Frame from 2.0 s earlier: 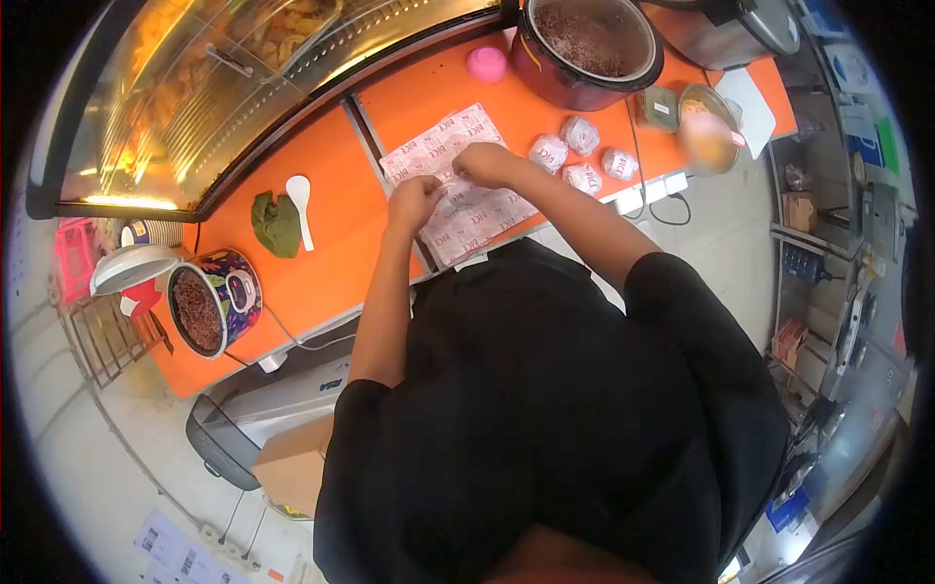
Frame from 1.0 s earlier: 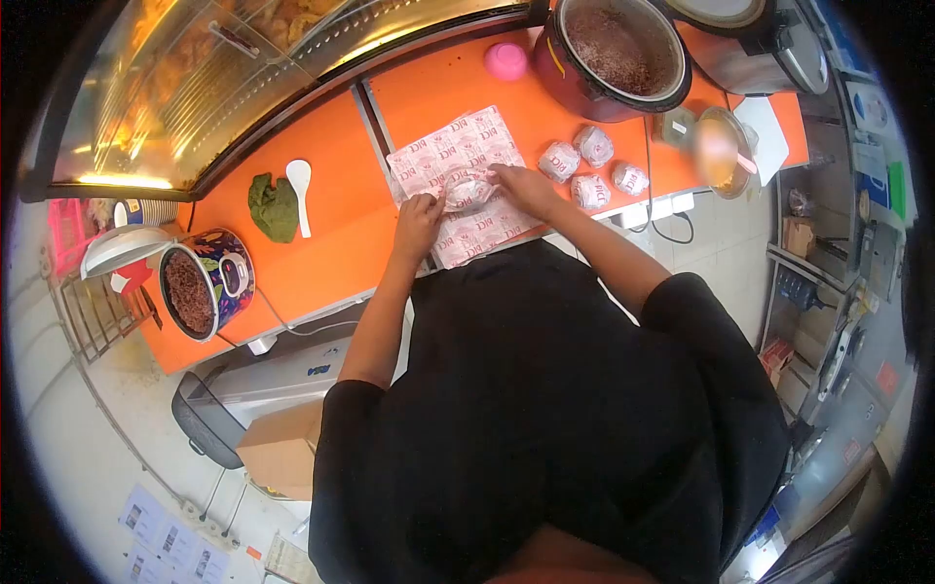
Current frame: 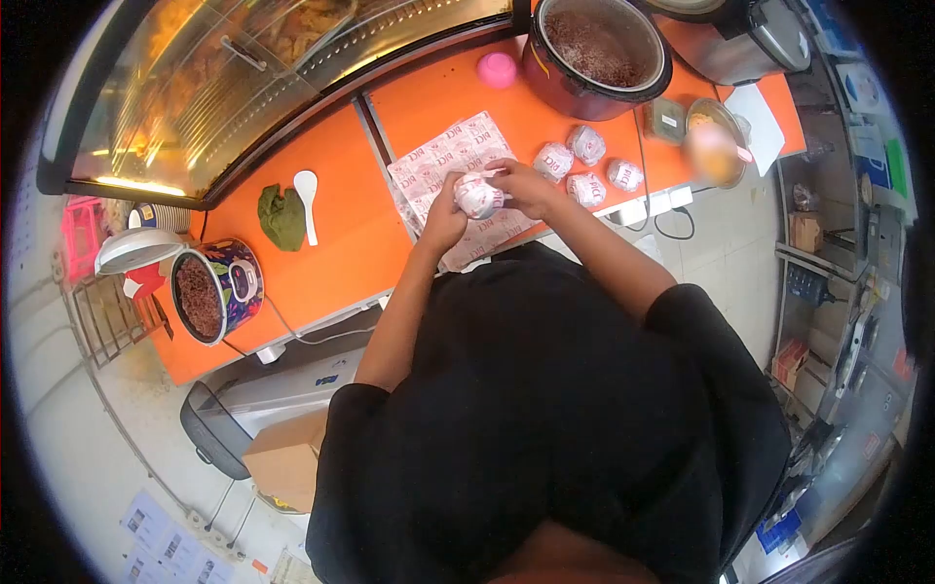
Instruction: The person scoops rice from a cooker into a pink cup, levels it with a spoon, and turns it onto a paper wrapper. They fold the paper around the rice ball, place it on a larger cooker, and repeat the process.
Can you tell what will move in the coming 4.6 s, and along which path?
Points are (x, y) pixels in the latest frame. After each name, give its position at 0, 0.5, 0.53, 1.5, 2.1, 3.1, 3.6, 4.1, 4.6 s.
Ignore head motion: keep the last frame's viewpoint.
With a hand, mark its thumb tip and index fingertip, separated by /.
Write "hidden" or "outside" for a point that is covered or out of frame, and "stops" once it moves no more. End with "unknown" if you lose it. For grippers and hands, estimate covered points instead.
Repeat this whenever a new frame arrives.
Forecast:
paper-wrapped rice ball: (478, 194) (550, 199) (552, 201) (801, 36) hidden (776, 13) stops
paper-wrapped rice ball: (624, 174) (624, 174) (624, 174) (624, 174) (623, 173) (796, 30) (799, 28) (799, 28) hidden
paper-wrapped rice ball: (552, 161) (552, 161) (552, 161) (552, 161) (556, 158) (542, 160) (567, 118) hidden hidden
paper-wrapped rice ball: (586, 190) (586, 190) (586, 190) (586, 190) (586, 190) (578, 181) (620, 133) hidden hidden
paper-wrapped rice ball: (586, 143) (586, 143) (586, 143) (586, 143) (586, 143) (586, 143) (578, 142) (650, 140) (801, 45)
left hand: (469, 207)/(471, 177) (545, 219)/(543, 173) (550, 218)/(549, 169) unknown
right hand: (485, 174)/(482, 171) (543, 181)/(528, 177) (547, 187)/(531, 175) (793, 26)/(815, 49) (634, 181)/(624, 154) (800, 26)/(810, 31) (595, 149)/(589, 129) (665, 157)/(659, 126) (799, 44)/(813, 57)

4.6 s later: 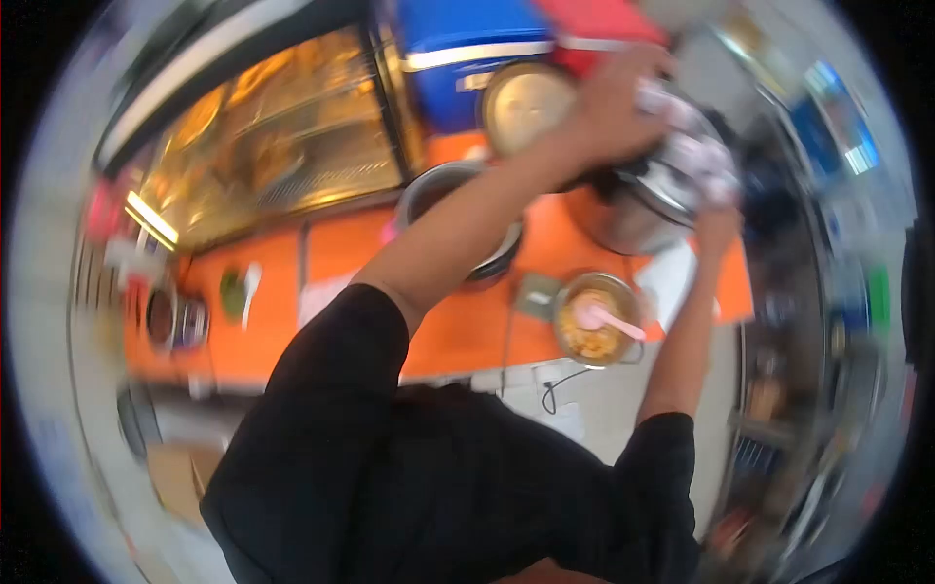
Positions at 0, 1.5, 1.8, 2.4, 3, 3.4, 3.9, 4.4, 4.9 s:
pink plastic cup: (389, 234) (233, 287) (192, 306) (141, 332) (142, 332) (136, 314) (146, 344) (143, 325) (147, 336)
white rice spoon: (250, 288) (218, 315) (232, 295) (145, 379) (145, 379) (150, 378) (149, 375) (146, 379) (146, 371)
left hand: (672, 116)/(662, 67) (230, 328)/(227, 321) (235, 313)/(235, 302) (148, 370)/(157, 361) (151, 371)/(159, 369) (152, 370)/(163, 361) (154, 367)/(162, 366) (153, 372)/(161, 373) (154, 364)/(160, 365)
right hand: (709, 188)/(733, 198) (243, 283)/(248, 276) (202, 301)/(209, 295) (156, 335)/(157, 322) (152, 328)/(160, 321) (152, 314)/(148, 303) (160, 346)/(161, 333) (154, 325)/(161, 318) (165, 339)/(160, 325)

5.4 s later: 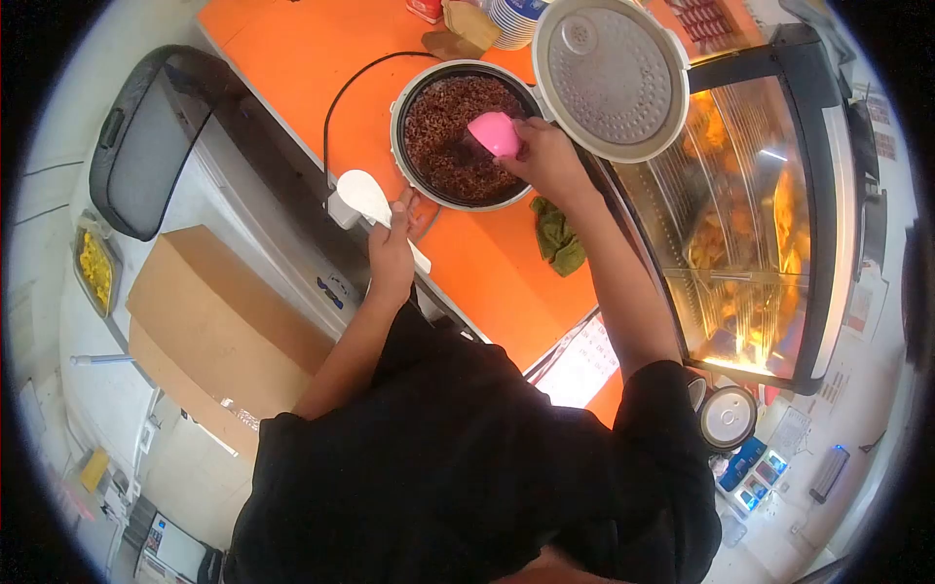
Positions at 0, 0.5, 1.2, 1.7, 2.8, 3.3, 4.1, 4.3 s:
pink plastic cup: (494, 134) (447, 167) (496, 132) (454, 156) (451, 162) (502, 146) (496, 146) (492, 141)
white rice spoon: (374, 209) (380, 210) (371, 176) (378, 196) (373, 192) (404, 140) (488, 148) (482, 143)
left hand: (394, 203)/(417, 214) (403, 205)/(417, 225) (388, 192)/(396, 211) (397, 202)/(411, 188) (391, 198)/(402, 190) (396, 174)/(404, 162) (476, 195)/(483, 149) (474, 176)/(488, 143)
right hand: (502, 158)/(516, 135) (454, 194)/(471, 171) (513, 138)/(510, 141) (462, 183)/(475, 162) (467, 188)/(461, 142) (515, 172)/(506, 136) (538, 136)/(503, 121) (528, 133)/(493, 120)

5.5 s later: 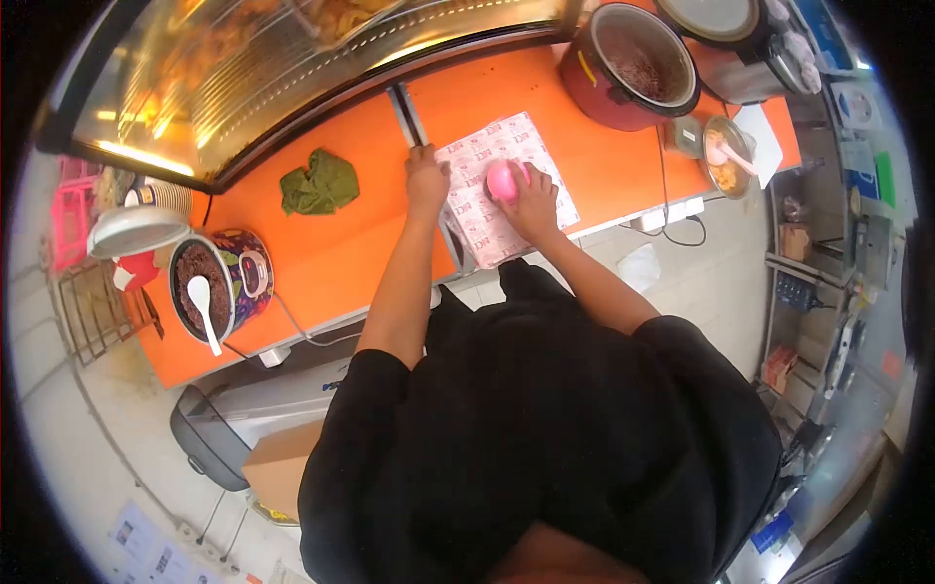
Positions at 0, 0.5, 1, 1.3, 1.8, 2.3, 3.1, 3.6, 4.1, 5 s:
pink plastic cup: (503, 180) (612, 161) (638, 169) stops
printed paper rice wrapper: (500, 190) (509, 187) (510, 188) (506, 190) (502, 195) (504, 199) (503, 201) (506, 211) (508, 195) (511, 199)
left hand: (447, 161)/(438, 148) (453, 164)/(445, 164) (458, 174)/(454, 168) (455, 173)/(448, 180) (451, 187)/(445, 187) (469, 207)/(469, 198) (454, 213)/(459, 212) (472, 227)/(476, 233) (490, 195)/(481, 183) (497, 223)/(493, 209)
right hand: (501, 199)/(510, 162) (640, 150)/(633, 153) (593, 185)/(599, 167) (528, 173)/(522, 147) (505, 148)/(504, 146) (517, 188)/(496, 162) (520, 230)/(511, 192) (531, 221)/(516, 198) (521, 168)/(519, 164) (543, 200)/(531, 174)

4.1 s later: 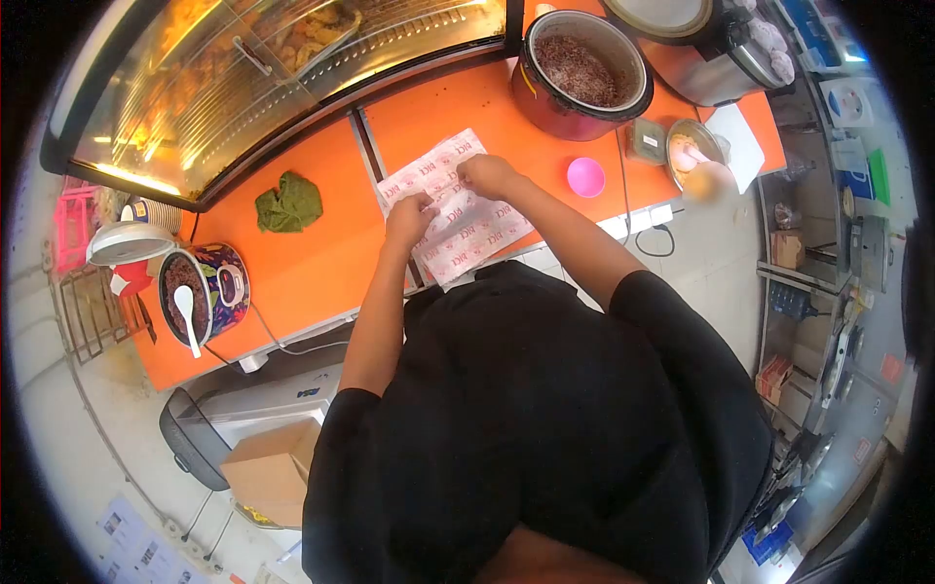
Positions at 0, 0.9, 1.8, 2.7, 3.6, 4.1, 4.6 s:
pink plastic cup: (584, 177) (584, 177) (584, 177) (584, 177) (584, 177) (581, 182) (258, 248)
printed paper rice wrapper: (457, 212) (462, 215) (457, 220) (645, 175) (770, 35) hidden hidden
left hand: (437, 212)/(429, 201) (444, 239)/(440, 225) (442, 233)/(442, 207) (626, 182)/(642, 122) (507, 216)/(483, 190) (429, 210)/(406, 191) (191, 331)/(183, 333)
right hand: (466, 185)/(465, 181) (491, 215)/(478, 190) (474, 206)/(468, 202) (656, 190)/(624, 126) (767, 34)/(781, 42) (588, 179)/(591, 169) (302, 229)/(300, 197)

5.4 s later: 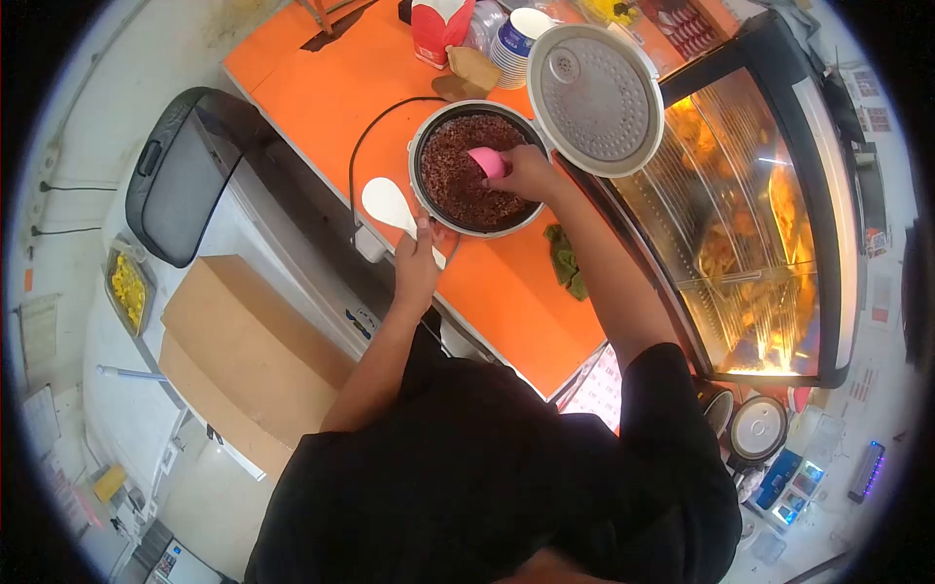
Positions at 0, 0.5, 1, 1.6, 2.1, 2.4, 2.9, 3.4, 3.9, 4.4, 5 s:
pink plastic cup: (486, 164) (492, 150) (485, 169) (503, 154) (504, 159) (518, 160) (515, 158) (526, 162) (524, 181) (588, 287) (628, 404)
white rice spoon: (396, 213) (376, 218) (395, 211) (391, 185) (408, 165) (476, 140) (515, 158) (508, 158) (535, 186) (588, 256) (589, 267)
left hand: (418, 218)/(430, 208) (401, 221)/(417, 213) (420, 225)/(428, 224) (400, 211)/(406, 221) (405, 197)/(395, 171) (461, 171)/(465, 136) (502, 197)/(500, 156) (490, 186)/(496, 164) (496, 206)/(518, 186) (531, 267)/(561, 240) (619, 344)/(624, 334)
right hand: (488, 185)/(503, 171) (507, 175)/(510, 144) (491, 187)/(502, 168) (501, 177)/(518, 157) (515, 166)/(516, 172) (528, 181)/(521, 157) (537, 175)/(521, 141) (550, 155)/(515, 152) (529, 161)/(501, 176) (593, 263)/(565, 276) (604, 398)/(627, 394)

